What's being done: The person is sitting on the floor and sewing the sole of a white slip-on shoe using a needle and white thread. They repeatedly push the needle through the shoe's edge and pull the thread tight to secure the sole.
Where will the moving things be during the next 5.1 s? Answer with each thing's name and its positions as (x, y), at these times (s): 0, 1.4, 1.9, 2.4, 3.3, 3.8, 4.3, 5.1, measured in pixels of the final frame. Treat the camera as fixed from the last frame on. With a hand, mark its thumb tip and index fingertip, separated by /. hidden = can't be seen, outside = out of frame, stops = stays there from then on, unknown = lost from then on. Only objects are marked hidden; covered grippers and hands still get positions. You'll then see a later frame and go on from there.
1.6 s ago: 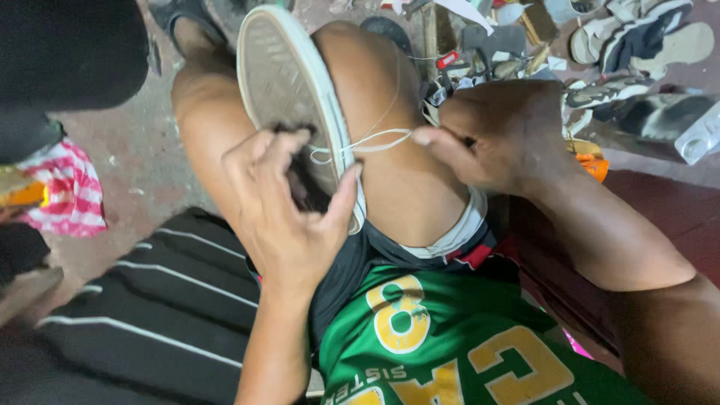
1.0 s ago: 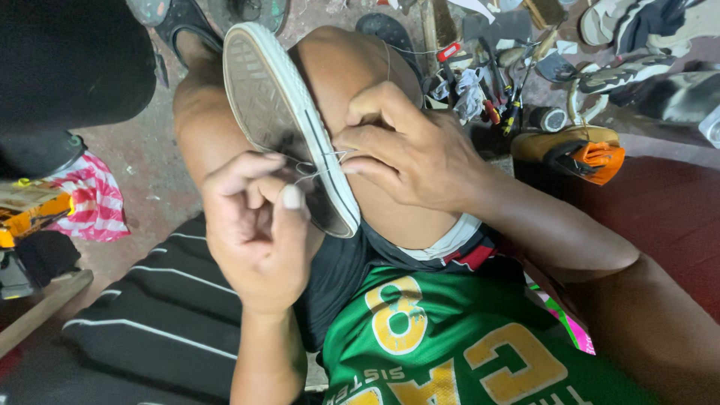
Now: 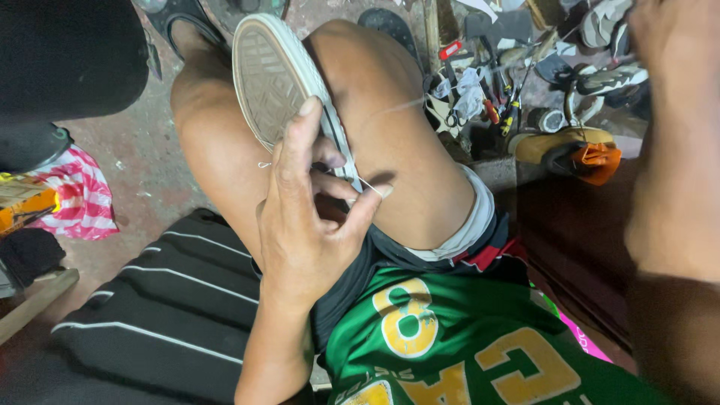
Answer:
white slip-on shoe: (288, 113) (303, 131) (303, 127) (303, 129) (300, 124) (302, 123) (302, 128) (310, 132)
wooden-handled sewing awl: hidden (394, 165) (380, 170) (369, 169) (416, 170) (366, 153) (435, 126) (435, 140)
white thread: (360, 178) (332, 169) (317, 173) (318, 177) (314, 171) (309, 153) (359, 161) (320, 172)
left hand: (379, 191)/(301, 111) (300, 163)/(282, 154) (280, 206)/(265, 211) (302, 199)/(266, 210) (320, 176)/(283, 189) (272, 155)/(266, 178) (332, 181)/(297, 168) (245, 181)/(246, 184)

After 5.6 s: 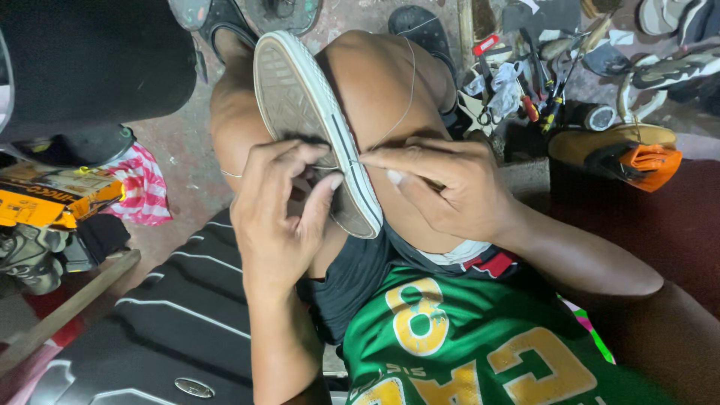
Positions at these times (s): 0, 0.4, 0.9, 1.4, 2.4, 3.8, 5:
white slip-on shoe: (317, 133) (314, 129) (315, 127) (322, 137) (315, 154) (317, 129) (310, 139)
wooden-handled sewing awl: (425, 179) (418, 175) (420, 166) (422, 157) (404, 158) (360, 161) hidden
white thread: (327, 168) (324, 165) (329, 165) (331, 174) (313, 190) (336, 171) (364, 162)
left hand: (329, 177)/(305, 158) (340, 169)/(313, 144) (346, 170)/(315, 135) (352, 181)/(326, 145) (331, 198)/(283, 171) (326, 179)/(316, 169) (364, 185)/(302, 156)
right hand: (396, 174)/(371, 154) (390, 168)/(362, 150) (399, 180)/(365, 151) (393, 164)/(376, 153) (374, 162)/(380, 155) (377, 165)/(365, 156) (426, 151)/(472, 145)

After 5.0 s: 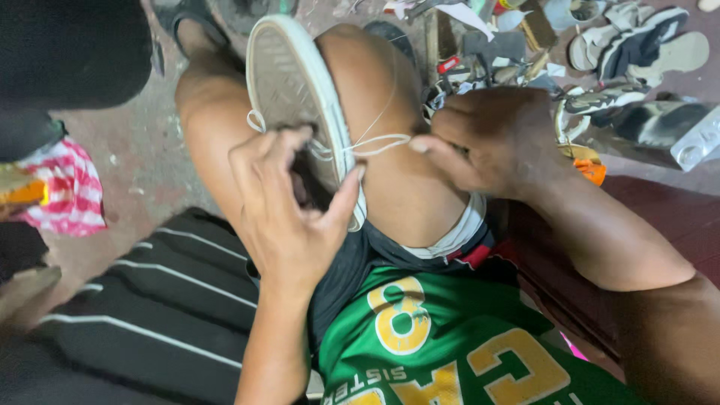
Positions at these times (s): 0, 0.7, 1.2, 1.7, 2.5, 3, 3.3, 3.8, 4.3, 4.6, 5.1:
white slip-on shoe: (306, 120) (316, 117) (306, 102) (295, 101) (312, 122) (310, 121) (309, 122) (304, 125) (308, 113) (312, 115) (319, 115)
wooden-handled sewing awl: hidden hidden hidden hidden (400, 164) (383, 160) (375, 160) (376, 166) (376, 155) (418, 168) (377, 131)
white thread: (360, 147) (323, 144) (346, 170) (353, 162) (337, 151) (327, 154) (327, 153) (320, 161) (305, 167) (299, 140) (325, 159)
left hand: (361, 169)/(306, 129) (313, 158)/(301, 132) (373, 172)/(324, 88) (373, 181)/(301, 102) (312, 155)/(297, 144) (303, 172)/(283, 161) (286, 179)/(299, 192) (316, 178)/(282, 176) (199, 184)/(188, 193) (261, 173)/(236, 143) (317, 173)/(280, 186)
right hand: (416, 144)/(459, 140) (363, 160)/(370, 133) (360, 168)/(366, 156) (652, 21)/(651, 23) (383, 180)/(370, 132) (336, 181)/(335, 116) (329, 176)/(326, 114) (329, 179)/(322, 122) (334, 173)/(328, 97) (397, 213)/(389, 104) (341, 185)/(362, 94)

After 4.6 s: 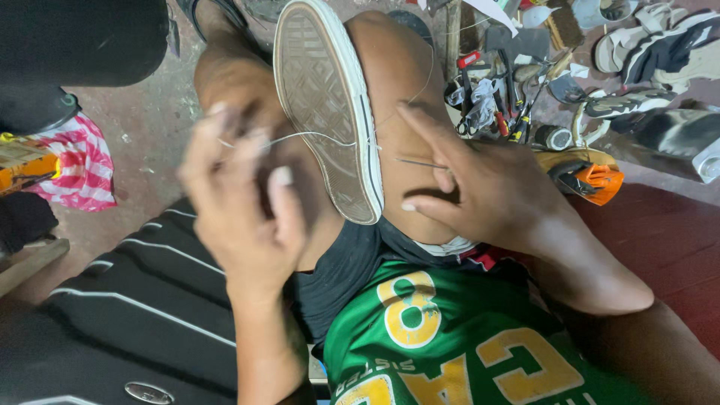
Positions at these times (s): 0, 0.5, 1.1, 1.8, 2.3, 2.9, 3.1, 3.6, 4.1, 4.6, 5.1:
white slip-on shoe: (328, 109) (336, 109) (333, 115) (340, 116) (341, 107) (341, 105) (336, 109) (339, 107) (340, 118) (337, 124) (330, 125)
wooden-handled sewing awl: (433, 166) (394, 128) (389, 135) (452, 119) (502, 106) (443, 162) (439, 161) (437, 153) (435, 145) (425, 131) (411, 136)
white thread: (315, 134) (339, 154) (327, 155) (348, 155) (335, 147) (340, 142) (335, 145) (344, 145) (345, 152) (339, 157) (335, 159)
left hand: (274, 166)/(252, 135) (330, 168)/(293, 180) (261, 156)/(256, 186) (357, 164)/(298, 169) (158, 145)/(150, 160) (358, 151)/(331, 105) (353, 153)/(326, 111) (361, 156)/(339, 104) (365, 164)/(345, 111) (359, 171)/(342, 122) (353, 172)/(328, 126)
right hand: (408, 211)/(407, 101) (354, 181)/(381, 89) (357, 188)/(381, 101) (414, 131)/(424, 156) (525, 67)/(491, 98) (410, 154)/(386, 132) (406, 155)/(382, 133) (414, 157)/(389, 131) (404, 149)/(390, 135) (396, 149)/(393, 142) (373, 153)/(385, 148)

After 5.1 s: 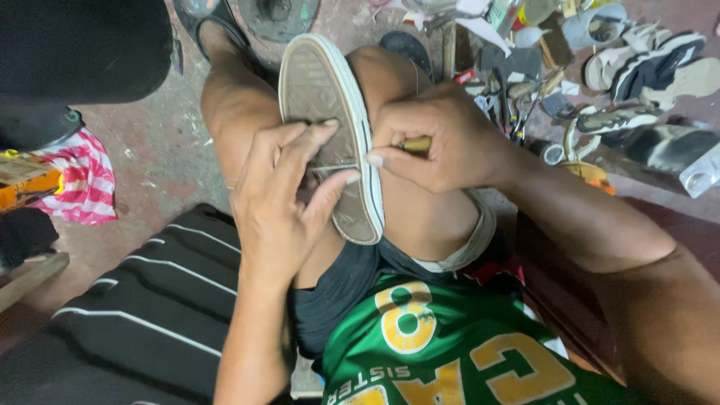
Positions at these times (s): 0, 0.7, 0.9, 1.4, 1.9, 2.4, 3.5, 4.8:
white slip-on shoe: (332, 135) (333, 129) (335, 127) (335, 123) (334, 130) (330, 121) (322, 112) (332, 132)
wooden-handled sewing awl: (409, 145) (370, 151) (371, 150) (365, 150) hidden hidden hidden (404, 170)
white thread: (336, 168) (337, 169) (346, 163) (348, 164) (348, 162) (391, 143) (375, 166) (346, 166)
left hand: (354, 180)/(330, 136) (308, 156)/(321, 144) (330, 155)/(333, 143) (335, 159)/(318, 143) (366, 172)/(331, 143) (386, 179)/(351, 146) (395, 181)/(337, 92) (318, 189)/(309, 192)
right hand: (373, 162)/(385, 157) (397, 155)/(380, 143) (400, 154)/(384, 142) (377, 165)/(393, 144) (382, 165)/(425, 149) (427, 167)/(484, 158) (390, 159)/(402, 148) (359, 196)/(369, 133)

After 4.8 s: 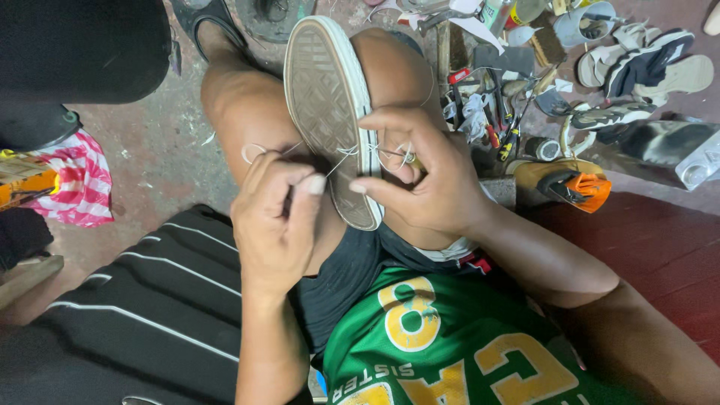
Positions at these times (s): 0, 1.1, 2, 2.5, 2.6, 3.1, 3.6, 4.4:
white slip-on shoe: (334, 120) (333, 125) (341, 112) (338, 112) (340, 115) (343, 114) (349, 113) (347, 109)
wooden-handled sewing awl: (407, 159) (406, 158) (400, 125) (372, 119) (372, 120) (479, 112) hidden hidden
white thread: (349, 154) (311, 134) (360, 137) (346, 134) (342, 131) (397, 134) (406, 69) (343, 136)
left hand: (320, 177)/(311, 181) (258, 176)/(217, 146) (351, 140)/(335, 122) (331, 127)/(311, 145) (319, 118)/(298, 143) (355, 155)/(331, 132) (363, 156)/(311, 151) (345, 158)/(324, 124)
right hand: (361, 186)/(373, 121) (366, 191)/(381, 84) (359, 173)/(391, 109) (359, 168)/(385, 117) (357, 169)/(383, 116) (446, 120)/(451, 138) (404, 122)/(417, 147) (440, 149)/(422, 124)

